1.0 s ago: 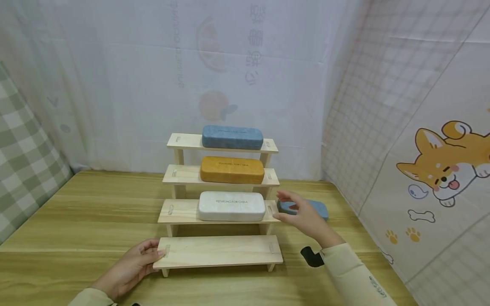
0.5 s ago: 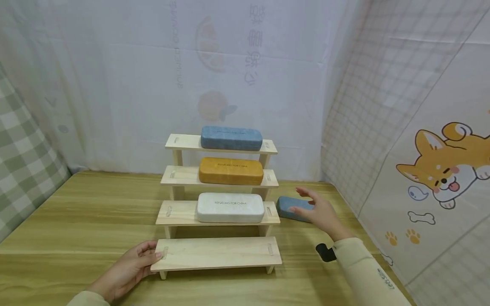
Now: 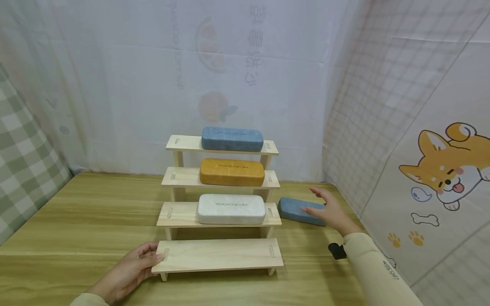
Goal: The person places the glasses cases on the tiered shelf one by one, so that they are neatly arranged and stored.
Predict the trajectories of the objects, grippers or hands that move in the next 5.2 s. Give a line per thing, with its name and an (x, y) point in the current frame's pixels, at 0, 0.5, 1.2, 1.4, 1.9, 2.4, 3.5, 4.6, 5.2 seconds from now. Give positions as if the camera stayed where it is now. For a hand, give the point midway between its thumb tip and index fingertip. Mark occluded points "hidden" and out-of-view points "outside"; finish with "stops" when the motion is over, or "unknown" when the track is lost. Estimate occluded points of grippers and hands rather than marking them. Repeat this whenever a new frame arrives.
blue glasses case: (303, 212) (303, 212) (304, 211) (304, 211) (303, 211) (304, 210) (305, 209) (318, 213) (324, 222)
right hand: (312, 199) (318, 205) (324, 211) (326, 213) (326, 215) (325, 216) (327, 214) (343, 218) (351, 226)

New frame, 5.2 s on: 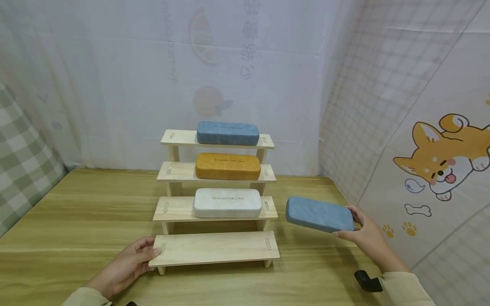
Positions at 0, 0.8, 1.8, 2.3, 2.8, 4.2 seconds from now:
blue glasses case: (319, 215) (308, 237) (262, 243) (246, 242) (236, 241) (227, 243)
right hand: (346, 219) (337, 242) (289, 243) (271, 242) (260, 241) (251, 243)

